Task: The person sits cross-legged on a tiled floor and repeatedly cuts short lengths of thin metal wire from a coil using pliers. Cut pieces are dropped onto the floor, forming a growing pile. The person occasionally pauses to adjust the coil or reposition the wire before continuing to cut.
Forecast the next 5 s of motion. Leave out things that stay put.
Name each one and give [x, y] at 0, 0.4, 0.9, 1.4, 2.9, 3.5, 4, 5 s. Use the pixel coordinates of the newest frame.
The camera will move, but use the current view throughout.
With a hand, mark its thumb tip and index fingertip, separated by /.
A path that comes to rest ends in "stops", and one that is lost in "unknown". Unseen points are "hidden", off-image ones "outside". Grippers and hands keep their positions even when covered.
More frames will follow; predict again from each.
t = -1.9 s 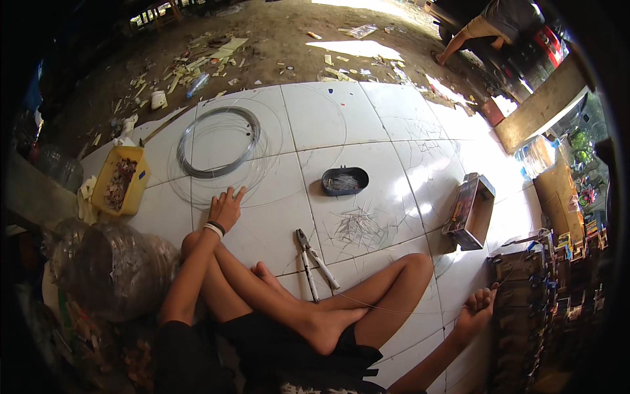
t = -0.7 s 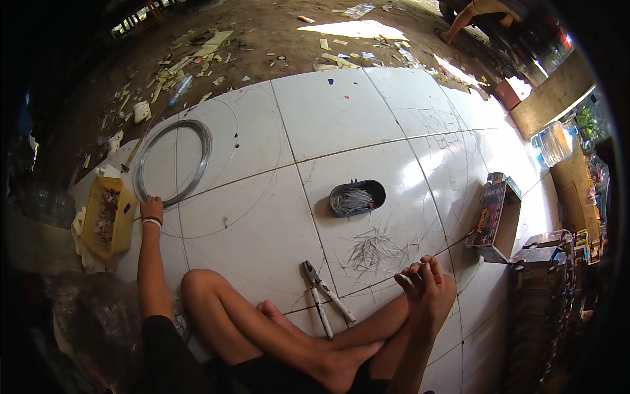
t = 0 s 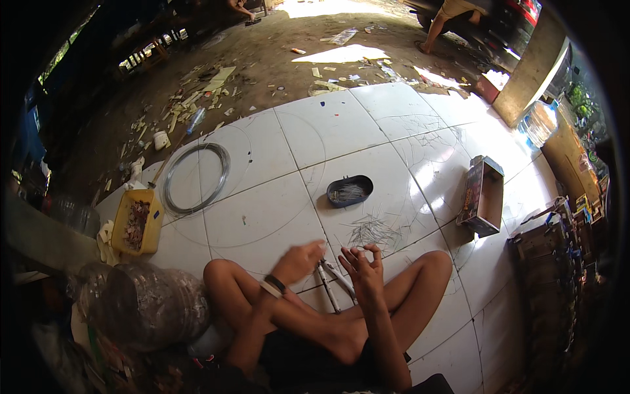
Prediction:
pliers with white handles: [331, 277] [331, 277] [331, 277] [325, 270] [357, 261] [353, 262] [352, 263] [345, 262]
thin loose wire strand: [340, 248] [297, 267] [326, 259] [322, 255] [331, 264] [327, 260] stops
left hand: [321, 251]/[321, 245] [261, 274]/[266, 274] [319, 276]/[324, 271] [317, 266]/[323, 255] [324, 275]/[333, 265] [316, 270]/[327, 260] [317, 270]/[327, 261] [320, 266]/[328, 256]
right hand: [360, 252]/[365, 246] [391, 247]/[392, 242] [346, 242]/[344, 238] [330, 298]/[341, 271] [347, 284]/[349, 273] [346, 286]/[348, 276] [345, 286]/[347, 280] [335, 280]/[343, 265]

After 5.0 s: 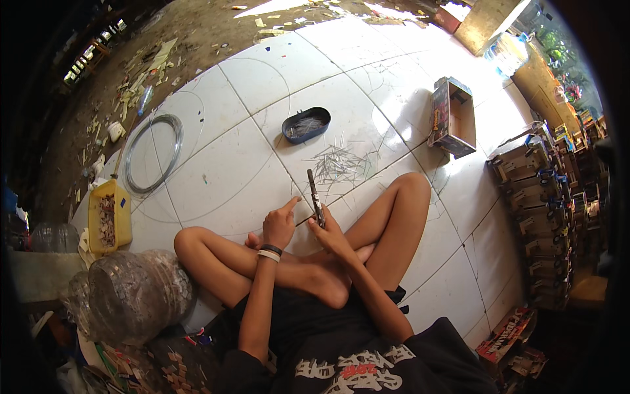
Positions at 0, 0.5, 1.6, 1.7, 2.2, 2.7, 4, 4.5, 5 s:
pliers with white handles: [315, 199] [314, 201] [317, 200] [317, 197] [319, 198] [317, 199] [312, 202] [314, 199] [330, 188]
right hand: [308, 220]/[314, 204] [308, 223]/[313, 217] [313, 225]/[314, 219] [314, 223]/[316, 217] [311, 218]/[315, 215] [308, 222]/[314, 208] [307, 223]/[316, 219] [308, 222]/[315, 209] [321, 207]/[326, 199]

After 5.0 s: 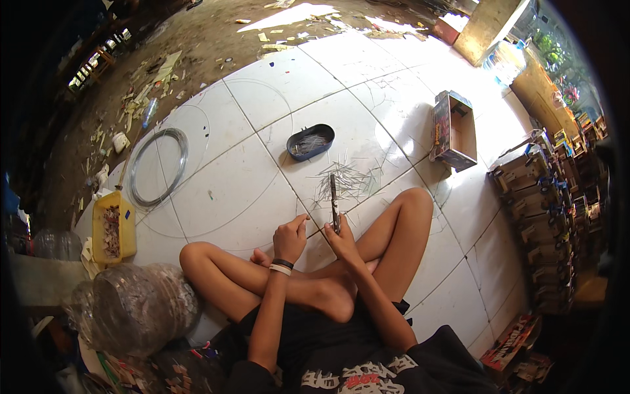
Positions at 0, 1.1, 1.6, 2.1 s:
pliers with white handles: [335, 204] [325, 214] [326, 213] [320, 216]
right hand: [325, 223]/[331, 215] [318, 236]/[324, 227] [322, 234]/[326, 227] [313, 238]/[321, 220]

